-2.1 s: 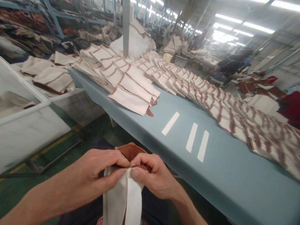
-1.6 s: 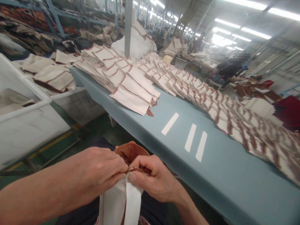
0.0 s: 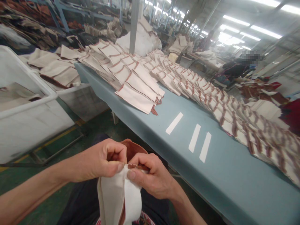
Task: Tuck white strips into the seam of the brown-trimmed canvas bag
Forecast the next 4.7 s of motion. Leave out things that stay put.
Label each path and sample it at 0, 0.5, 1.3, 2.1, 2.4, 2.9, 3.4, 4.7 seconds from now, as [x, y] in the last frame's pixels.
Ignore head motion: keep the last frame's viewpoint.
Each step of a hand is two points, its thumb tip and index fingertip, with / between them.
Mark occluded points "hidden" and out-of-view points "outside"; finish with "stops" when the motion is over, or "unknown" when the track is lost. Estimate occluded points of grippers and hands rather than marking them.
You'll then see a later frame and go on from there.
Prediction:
brown-trimmed canvas bag: [116, 186] [120, 184] [121, 186] [121, 188] [118, 191] [113, 190] [121, 187] [121, 182]
white fabric strip: [133, 196] [137, 192] [138, 190] [139, 189] [136, 196] [134, 197] [134, 187] [133, 181]
left hand: [124, 173]/[113, 170] [129, 167]/[122, 168] [125, 163]/[120, 169] [131, 159]/[125, 167] [127, 165]/[119, 172] [130, 166]/[120, 175] [124, 163]/[123, 169] [128, 158]/[126, 160]
right hand: [119, 182]/[133, 178] [124, 176]/[135, 173] [125, 172]/[137, 172] [128, 170]/[140, 171] [126, 179]/[138, 176] [125, 173]/[135, 178] [131, 163]/[137, 171] [128, 161]/[137, 169]

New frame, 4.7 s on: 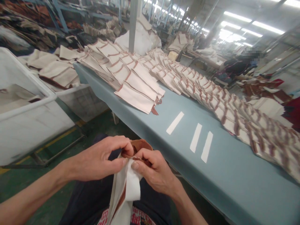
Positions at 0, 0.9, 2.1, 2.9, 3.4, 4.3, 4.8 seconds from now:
brown-trimmed canvas bag: [121, 186] [124, 186] [118, 193] [121, 190] stops
white fabric strip: [133, 185] [142, 170] [139, 176] [141, 176] [139, 174] stops
left hand: [129, 160]/[127, 163] [137, 161]/[126, 160] [135, 165]/[122, 166] [134, 165]/[125, 167] [137, 163]/[122, 166] [139, 159]/[125, 166] [138, 158]/[122, 163]
right hand: [128, 165]/[138, 172] [134, 150]/[141, 158] [128, 155]/[136, 163] [131, 156]/[140, 163] stops

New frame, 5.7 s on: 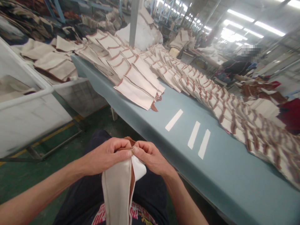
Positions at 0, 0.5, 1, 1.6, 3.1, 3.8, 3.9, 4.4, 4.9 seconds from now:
white fabric strip: [139, 168] [140, 167] [141, 166] [141, 165] [142, 166] [141, 164] [141, 163] [141, 161] [141, 161]
left hand: [135, 152]/[120, 157] [135, 150]/[125, 159] [135, 152]/[124, 159] [138, 157]/[128, 159] [140, 156]/[127, 159] [140, 153]/[129, 157] [140, 153]/[129, 157] [140, 150]/[129, 153] [141, 148]/[129, 153]
right hand: [130, 149]/[139, 157] [131, 146]/[141, 156] [133, 147]/[142, 156] [134, 145]/[142, 155] [134, 146]/[142, 156] [134, 145]/[140, 155] [134, 145]/[140, 155] [136, 143]/[139, 154] [137, 143]/[140, 154]

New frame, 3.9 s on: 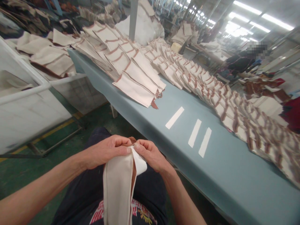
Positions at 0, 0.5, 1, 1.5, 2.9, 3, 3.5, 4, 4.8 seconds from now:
white fabric strip: [140, 163] [139, 160] [140, 160] [140, 165] [139, 172] stops
left hand: [138, 153]/[127, 156] [139, 149]/[127, 152] [140, 148]/[128, 152] [138, 153]/[124, 156] [136, 159]/[123, 164] [135, 161]/[123, 164] [136, 163]/[125, 163] [137, 160]/[126, 162] [137, 163]/[129, 162]
right hand: [133, 144]/[139, 154] [135, 142]/[138, 153] [135, 142]/[139, 153] [134, 145]/[140, 156] [133, 151]/[140, 160] [133, 151]/[139, 160] [133, 151]/[140, 159] [135, 149]/[140, 158] [137, 150]/[141, 159]

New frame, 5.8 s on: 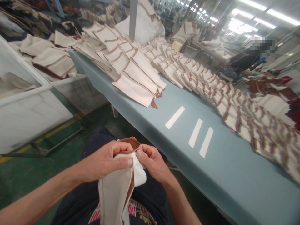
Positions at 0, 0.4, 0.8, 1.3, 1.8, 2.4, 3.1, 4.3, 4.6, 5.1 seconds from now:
brown-trimmed canvas bag: [117, 185] [118, 185] [118, 184] [117, 185] [117, 185] [118, 184] [119, 185] [112, 195] [103, 201] [105, 177]
white fabric strip: [139, 173] [141, 173] [139, 173] [138, 175] [138, 173] [139, 173] [140, 173] [133, 179] [120, 192] [120, 179]
left hand: [137, 163]/[125, 165] [139, 164]/[125, 164] [135, 160]/[121, 162] [135, 162]/[121, 164] [135, 158]/[127, 161] [140, 151]/[132, 157] [139, 150]/[132, 160] [136, 151]/[126, 156] [128, 155]/[114, 167] [120, 152]/[110, 165]
right hand: [136, 151]/[140, 161] [136, 152]/[141, 161] [133, 152]/[139, 160] [133, 153]/[140, 161] [134, 152]/[141, 159] [135, 152]/[141, 161] [138, 153]/[142, 162] [136, 163]/[137, 172] [116, 176]/[133, 181] [117, 160]/[134, 166]

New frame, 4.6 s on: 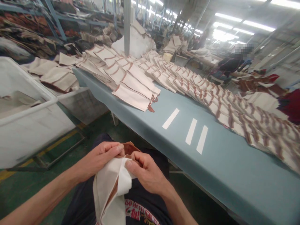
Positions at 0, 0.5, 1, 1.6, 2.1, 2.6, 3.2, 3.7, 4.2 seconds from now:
brown-trimmed canvas bag: [111, 186] [112, 166] [117, 162] [115, 172] [106, 180] [108, 175] [127, 166] [139, 170] [139, 174]
white fabric strip: [125, 179] [125, 168] [129, 169] [123, 184] [113, 193] [117, 175] [132, 160] [144, 162] [144, 169]
left hand: [130, 148]/[118, 161] [123, 147]/[115, 159] [129, 143]/[111, 152] [122, 163]/[103, 170] [109, 168]/[100, 180] [118, 161]/[103, 162] [132, 150]/[111, 161] [140, 145]/[125, 164] [140, 159]/[122, 173]
right hand: [121, 164]/[136, 172] [121, 153]/[136, 158] [122, 156]/[137, 160] [115, 168]/[134, 170] [105, 182]/[123, 176] [112, 153]/[129, 166] [124, 135]/[134, 145] [134, 139]/[144, 151] [130, 146]/[140, 158]

